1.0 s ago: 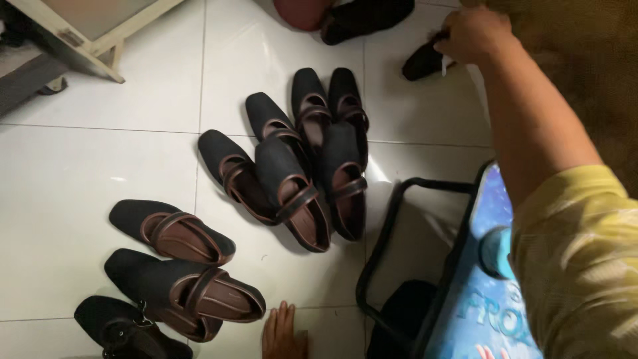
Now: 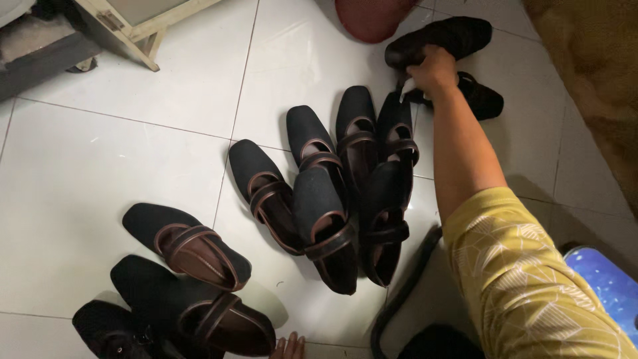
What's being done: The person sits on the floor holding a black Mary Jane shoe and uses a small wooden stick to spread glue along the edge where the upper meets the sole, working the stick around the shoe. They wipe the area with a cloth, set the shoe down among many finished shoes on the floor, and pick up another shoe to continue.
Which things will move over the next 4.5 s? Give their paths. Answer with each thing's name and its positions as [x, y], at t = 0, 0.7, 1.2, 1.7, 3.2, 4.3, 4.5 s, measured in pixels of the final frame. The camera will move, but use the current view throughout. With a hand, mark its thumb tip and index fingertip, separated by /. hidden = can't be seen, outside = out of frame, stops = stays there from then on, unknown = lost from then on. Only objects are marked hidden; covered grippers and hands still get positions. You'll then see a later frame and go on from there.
black Mary Jane shoe with brown trim: [467, 97] [595, 260] outside outside outside outside outside
black Mary Jane shoe with brown trim: [439, 42] [580, 237] outside outside stops
small white cloth: [407, 90] hidden hidden outside outside outside outside
left hand: [320, 340]/[310, 308] [322, 358]/[311, 327] outside/[322, 329] outside outside outside outside

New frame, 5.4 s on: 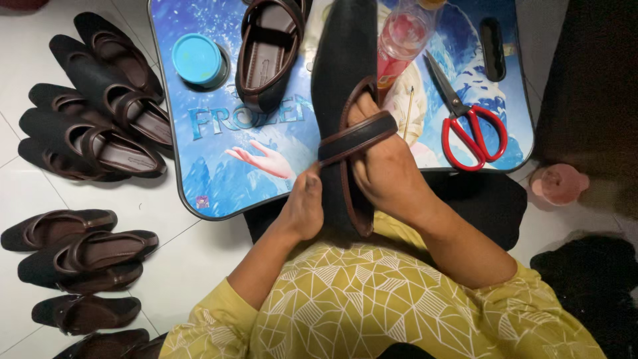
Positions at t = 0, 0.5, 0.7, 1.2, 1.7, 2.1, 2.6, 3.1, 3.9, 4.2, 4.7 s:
black Mary Jane shoe with brown trim: [348, 115] [352, 117] [346, 120] [281, 122] [408, 140] [265, 121] [326, 110] [293, 113] [409, 118] [297, 111] [332, 109]
small white cloth: hidden hidden hidden [402, 160] [408, 177] [412, 190] [396, 228] [394, 221] [378, 173] [371, 153] [386, 180]
left hand: [309, 172]/[329, 151] [295, 157]/[336, 143] [287, 155]/[325, 148] [220, 156]/[305, 142] [281, 170]/[315, 129] [205, 150]/[274, 131] [227, 172]/[279, 123] [227, 148]/[293, 141] [271, 170]/[312, 127] [232, 147]/[287, 122] [242, 165]/[287, 128]
right hand: [350, 155]/[337, 126] [355, 193]/[354, 187] [335, 205]/[335, 202] [426, 159]/[409, 142] [332, 226]/[316, 205] [428, 183]/[415, 175] [362, 218]/[372, 210] [399, 214]/[390, 192] [370, 208]/[359, 206] [376, 206]/[358, 200] [368, 212]/[370, 207]

